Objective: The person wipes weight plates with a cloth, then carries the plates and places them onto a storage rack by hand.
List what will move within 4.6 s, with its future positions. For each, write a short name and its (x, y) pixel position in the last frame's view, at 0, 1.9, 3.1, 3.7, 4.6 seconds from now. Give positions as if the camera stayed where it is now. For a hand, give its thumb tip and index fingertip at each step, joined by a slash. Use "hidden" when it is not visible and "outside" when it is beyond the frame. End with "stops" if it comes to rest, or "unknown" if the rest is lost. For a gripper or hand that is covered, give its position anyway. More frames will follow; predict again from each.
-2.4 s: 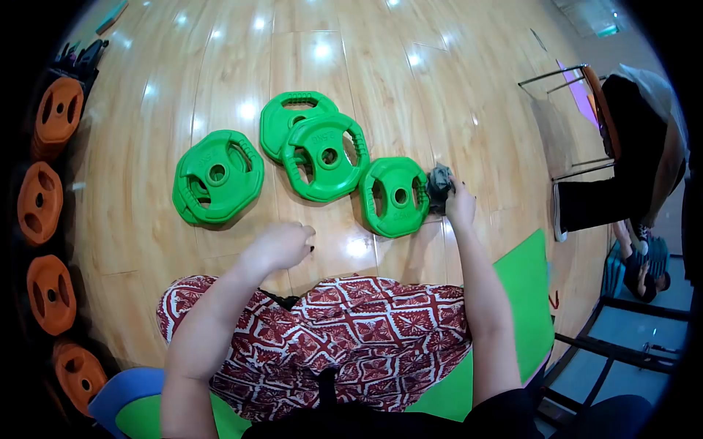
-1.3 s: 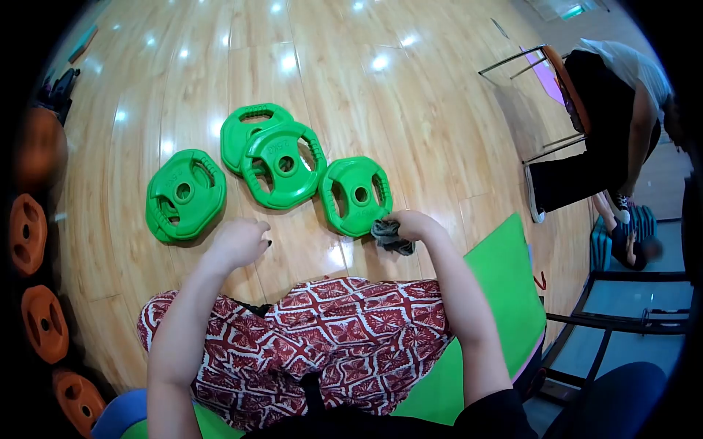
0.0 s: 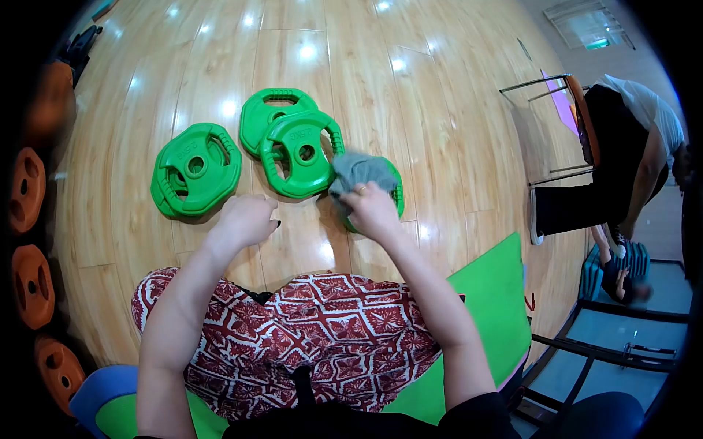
grey cloth: (360, 178) (441, 229) stops
green weight plate: (379, 192) (374, 199) (366, 217) (393, 220) (406, 226)
green weight plate: (303, 154) (303, 154) (303, 154) (303, 154) (317, 155)
left hand: (273, 224)/(271, 209) (272, 204)/(270, 190) (271, 212)/(274, 200) (263, 205)/(264, 192) (308, 147)/(310, 146)
right hand: (360, 201)/(354, 193) (376, 200)/(382, 205) (371, 229)/(377, 232) (406, 214)/(407, 217) (408, 218)/(411, 218)

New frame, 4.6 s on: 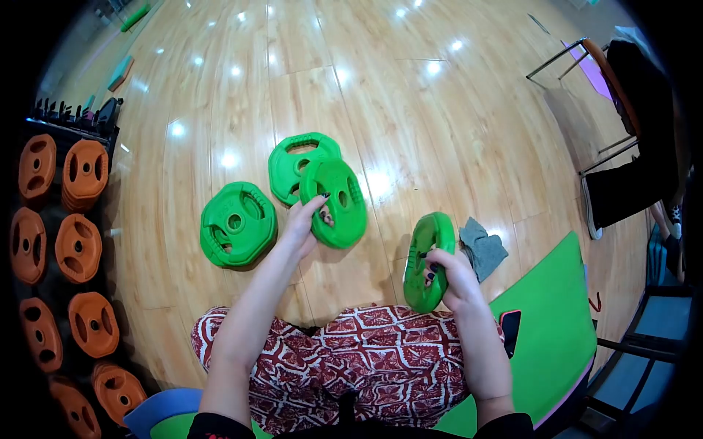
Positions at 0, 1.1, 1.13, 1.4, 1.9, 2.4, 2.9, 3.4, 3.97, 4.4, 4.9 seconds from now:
green weight plate: (428, 261) (418, 263) (420, 263) (438, 268) (416, 255) (391, 251) (424, 229) (414, 253) (385, 266) (418, 256) (396, 261)
green weight plate: (335, 202) (311, 252) (312, 254) (312, 254) (329, 254) (312, 247) (313, 226) (319, 241) (311, 257) (276, 243) (315, 252)
left hand: (324, 196)/(327, 194) (314, 257)/(311, 256) (315, 259)/(311, 258) (302, 276)/(294, 273) (322, 268)/(317, 269) (313, 277)/(306, 277) (311, 272)/(302, 273) (320, 269)/(313, 270) (309, 254)/(300, 260) (278, 231)/(272, 237) (325, 257)/(319, 259)
right hand: (429, 253)/(432, 253) (416, 276)/(421, 270) (419, 277)/(424, 271) (453, 305)/(464, 294) (421, 283)/(429, 277) (397, 286)/(402, 279) (422, 281)/(432, 273) (416, 274)/(423, 269) (399, 272)/(407, 265) (413, 248)/(421, 255) (387, 266)/(392, 265)

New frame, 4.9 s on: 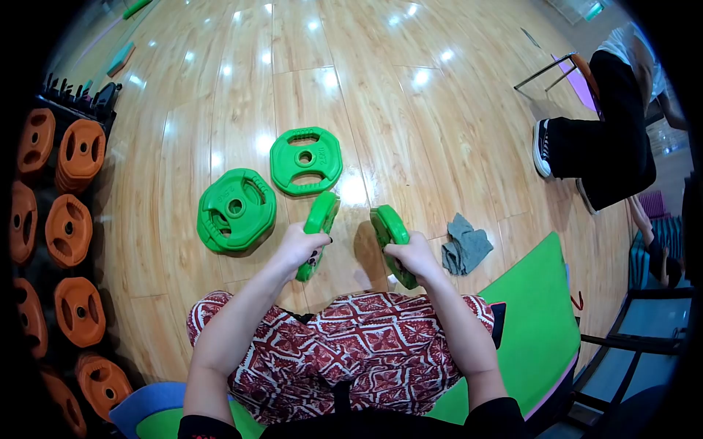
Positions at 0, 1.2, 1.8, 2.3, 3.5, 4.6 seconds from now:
green weight plate: (393, 245) (397, 259) (445, 242) (408, 244) (392, 212) (368, 223)
green weight plate: (317, 234) (310, 256) (312, 243) (313, 243) (346, 297) (346, 273)
left hand: (329, 238)/(323, 239) (315, 264)/(310, 253) (303, 255)/(304, 237) (312, 251)/(307, 239) (365, 308)/(359, 297) (362, 287)/(355, 279)
right hand: (386, 248)/(390, 248) (399, 260)/(396, 247) (451, 248)/(451, 229) (413, 246)/(411, 233) (388, 208)/(385, 198) (365, 223)/(361, 216)

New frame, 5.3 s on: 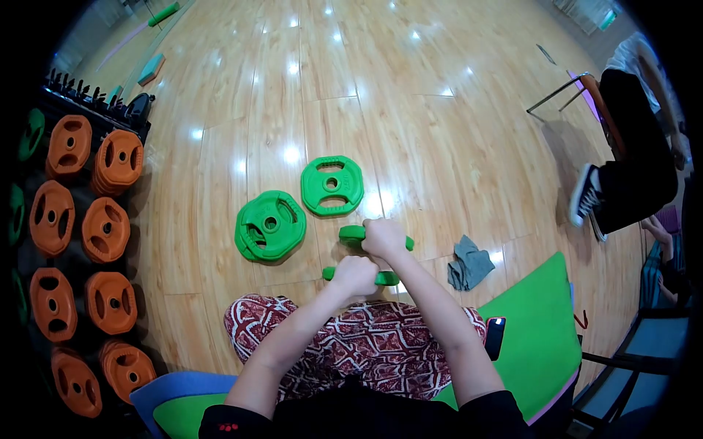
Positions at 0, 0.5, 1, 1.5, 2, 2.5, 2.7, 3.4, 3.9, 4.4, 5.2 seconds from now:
green weight plate: (376, 238) (374, 247) (373, 247) (373, 249) (388, 243) (375, 252) (370, 260) (368, 252) (366, 245) (369, 259) (368, 258)
green weight plate: (360, 275) (357, 281) (357, 283) (357, 285) (367, 312) (362, 297) (358, 297) (363, 316) (358, 297) (354, 290) (351, 289)
left hand: (369, 284)/(366, 279) (368, 289)/(365, 285) (369, 292)/(364, 287) (370, 297)/(366, 291) (386, 326)/(381, 313) (376, 309)/(372, 299) (371, 306)/(368, 298) (370, 330)/(370, 313) (368, 307)/(365, 295) (363, 297)/(360, 295) (367, 296)/(362, 293)
right hand: (370, 240)/(369, 233) (366, 250)/(368, 242) (366, 252)/(367, 243) (366, 253)/(368, 247) (383, 242)/(387, 232) (366, 255)/(369, 245) (364, 263)/(364, 254) (366, 260)/(374, 243) (365, 249)/(371, 240) (362, 263)/(362, 257) (361, 259)/(361, 251)

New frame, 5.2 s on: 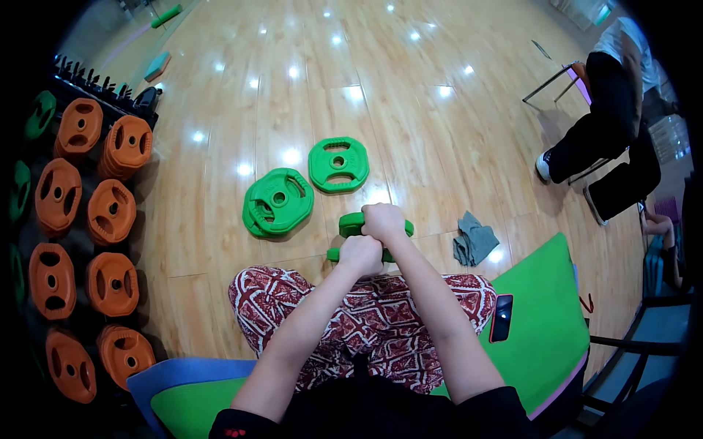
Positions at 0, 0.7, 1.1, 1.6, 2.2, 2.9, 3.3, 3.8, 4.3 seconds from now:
green weight plate: (376, 225) (376, 229) (376, 230) (376, 235) (378, 228) (356, 227) (366, 231) (376, 217) (412, 166)
green weight plate: (360, 255) (360, 259) (359, 259) (359, 266) (376, 277) (362, 275) (365, 274) (368, 262) (361, 256)
left hand: (376, 261)/(371, 259) (373, 264)/(369, 263) (373, 266)/(370, 264) (375, 273)/(370, 270) (388, 284)/(380, 275) (378, 282)/(372, 273) (382, 276)/(377, 271) (383, 266)/(376, 259) (384, 266)/(372, 242)
right hand: (370, 226)/(369, 219) (370, 230)/(368, 222) (369, 229)/(369, 223) (368, 237)/(369, 229) (375, 229)/(376, 220) (362, 228)/(364, 216) (371, 230)/(369, 221) (379, 219)/(377, 209) (413, 144)/(405, 126)

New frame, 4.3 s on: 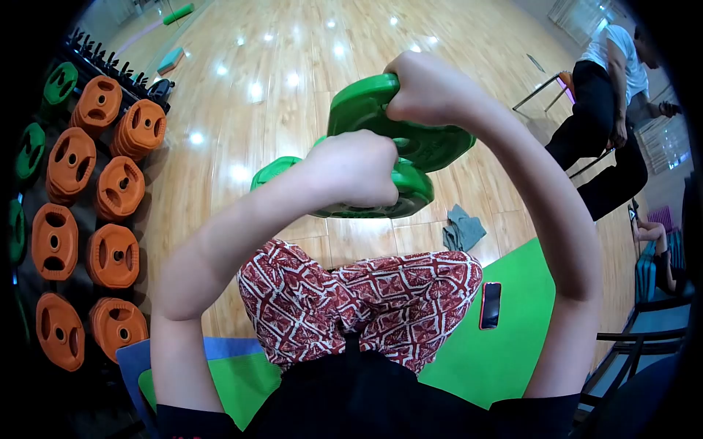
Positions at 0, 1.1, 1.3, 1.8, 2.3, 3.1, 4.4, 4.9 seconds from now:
green weight plate: (401, 124) (369, 200) (369, 199) (369, 199) (369, 203) (369, 201) hidden hidden
green weight plate: (362, 189) (359, 225) (359, 223) (357, 224) (356, 228) (360, 226) hidden hidden
left hand: (380, 194)/(370, 181) (370, 227)/(368, 226) (372, 228)/(367, 227) (371, 228)/(365, 226) (369, 231)/(366, 231) (367, 238)/(362, 234) unknown
right hand: (401, 106)/(396, 98) (367, 199)/(367, 197) (365, 200)/(365, 196) stops

